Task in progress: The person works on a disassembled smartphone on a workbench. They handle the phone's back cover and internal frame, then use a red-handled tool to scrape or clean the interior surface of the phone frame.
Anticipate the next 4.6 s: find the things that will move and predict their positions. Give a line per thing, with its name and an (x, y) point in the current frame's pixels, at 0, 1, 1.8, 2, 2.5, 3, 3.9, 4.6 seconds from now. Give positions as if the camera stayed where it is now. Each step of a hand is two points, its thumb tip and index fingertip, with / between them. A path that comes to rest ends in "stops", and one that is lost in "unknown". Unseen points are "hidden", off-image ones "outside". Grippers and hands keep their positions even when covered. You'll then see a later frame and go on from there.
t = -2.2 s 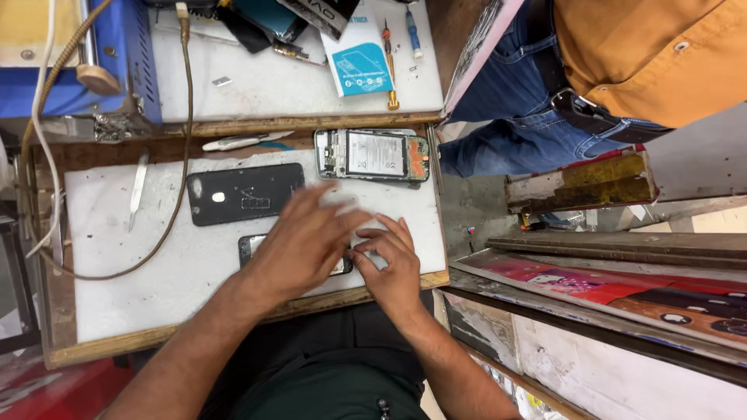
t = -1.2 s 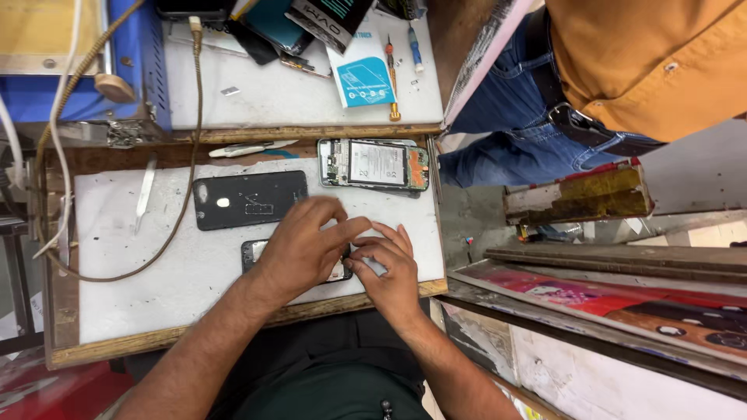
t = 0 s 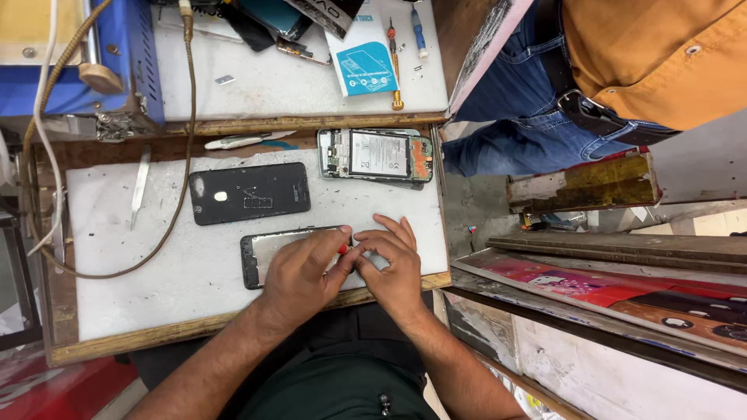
red-handled screwdriver: (343, 249) (312, 255) (304, 248) (304, 245) (310, 249) (340, 256) hidden hidden
left hand: (354, 254)/(344, 227) (327, 254)/(309, 232) (321, 253)/(296, 227) (322, 253)/(299, 221) (325, 253)/(309, 227) (337, 276)/(368, 256) (336, 268)/(366, 249) (346, 276)/(374, 257)
right hand: (357, 258)/(358, 254) (340, 273)/(338, 265) (340, 271)/(338, 265) (342, 270)/(337, 264) (341, 270)/(337, 264) (352, 270)/(347, 256) (358, 258)/(352, 244) (358, 257)/(354, 221)

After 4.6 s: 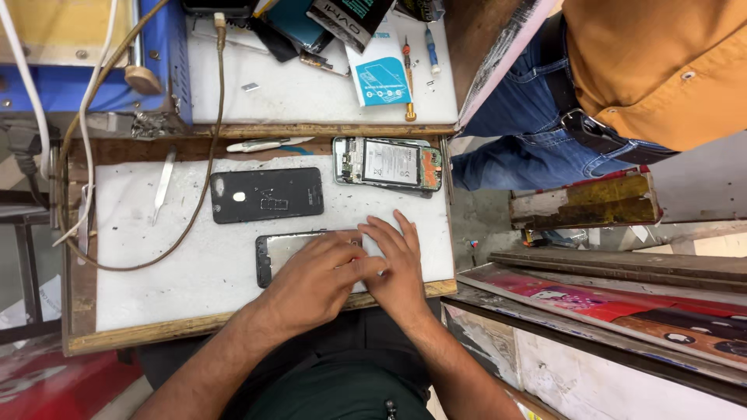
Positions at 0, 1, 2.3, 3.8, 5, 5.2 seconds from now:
red-handled screwdriver: hidden hidden (196, 181) (319, 255) (324, 258) (324, 259)
left hand: (353, 279)/(380, 260) (334, 265)/(360, 245) (213, 183)/(166, 148) (336, 268)/(310, 225) (341, 268)/(318, 235) (340, 270)/(317, 236)
right hand: (364, 263)/(361, 228) (371, 265)/(362, 243) (367, 264)/(367, 252) (414, 245)/(420, 227) (357, 285)/(354, 231) (363, 279)/(353, 230)

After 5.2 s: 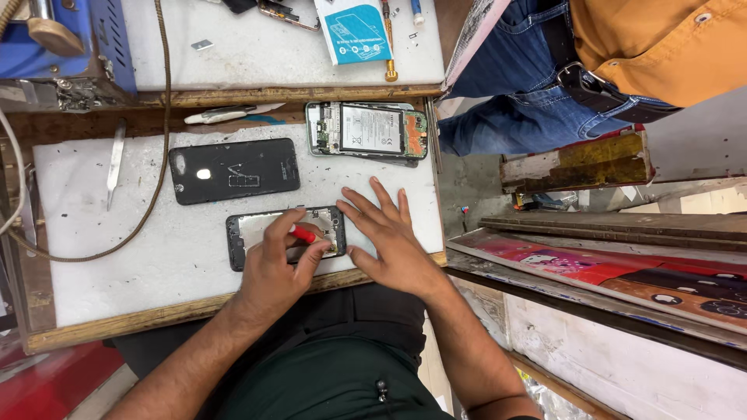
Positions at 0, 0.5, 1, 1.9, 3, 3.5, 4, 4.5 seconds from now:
left hand: (326, 246)/(299, 212) (331, 245)/(306, 210) (328, 243)/(302, 209) (330, 244)/(306, 210) (330, 245)/(305, 213) (349, 270)/(389, 259) (350, 271)/(380, 248) (355, 271)/(382, 253)

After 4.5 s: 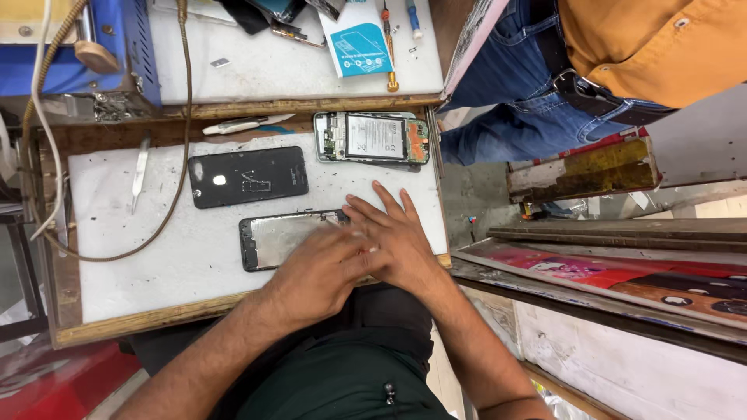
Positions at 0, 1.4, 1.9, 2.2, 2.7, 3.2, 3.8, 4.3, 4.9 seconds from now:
red-handled screwdriver: hidden (357, 253) (304, 217) (157, 156) (187, 165) (274, 203) (278, 197) (277, 197) (305, 193)
left hand: (361, 272)/(387, 253) (365, 272)/(392, 258) (314, 227)/(310, 214) (178, 159)/(122, 128) (207, 168)/(154, 133) (292, 210)/(256, 172) (297, 202)/(262, 168) (295, 200)/(259, 166) (324, 199)/(290, 160)
right hand: (364, 259)/(348, 217) (355, 253)/(345, 210) (357, 257)/(345, 211) (354, 251)/(347, 212) (352, 254)/(346, 212) (339, 263)/(342, 208) (339, 247)/(341, 210) (337, 246)/(338, 210) (336, 254)/(341, 212)

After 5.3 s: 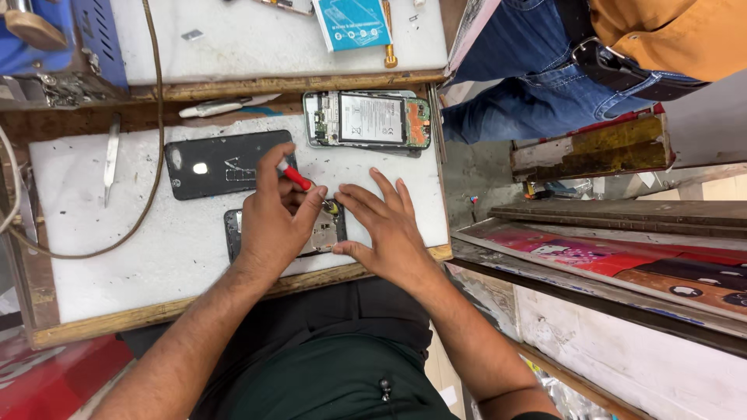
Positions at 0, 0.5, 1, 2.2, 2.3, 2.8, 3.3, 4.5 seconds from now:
red-handled screwdriver: (302, 182) (307, 186) (324, 207) (347, 217) hidden hidden hidden hidden
left hand: (323, 192)/(289, 148) (326, 198)/(295, 152) (338, 219)/(342, 188) (342, 235)/(369, 216) (344, 238)/(370, 215) (348, 232)/(379, 209) (359, 231)/(377, 210) (348, 236)/(381, 222)
right hand: (336, 251)/(339, 196) (338, 252)/(338, 199) (348, 243)/(336, 199) stops

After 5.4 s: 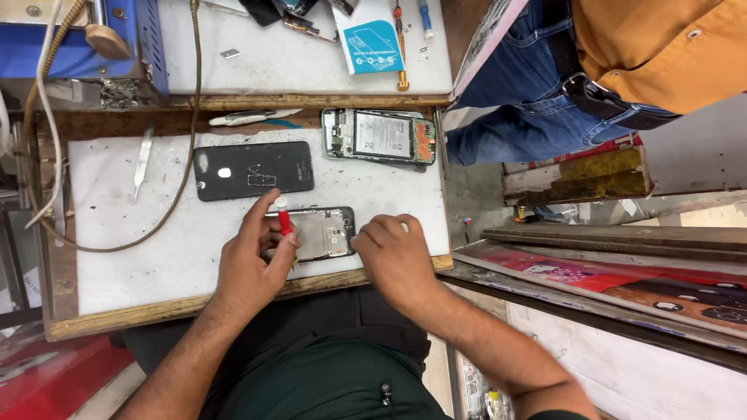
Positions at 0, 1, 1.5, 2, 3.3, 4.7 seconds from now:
red-handled screwdriver: (286, 226) (295, 211) (294, 213) (294, 213) (206, 205) (202, 212)
left hand: (293, 238)/(275, 192) (300, 229)/(284, 185) (299, 230)/(283, 185) (299, 231)/(283, 186) (221, 203)/(211, 197) (230, 211)/(176, 179)
right hand: (364, 254)/(356, 241) (427, 201)/(432, 198) (351, 255)/(350, 196) (344, 256)/(345, 211) (366, 244)/(355, 234) (366, 259)/(364, 249)

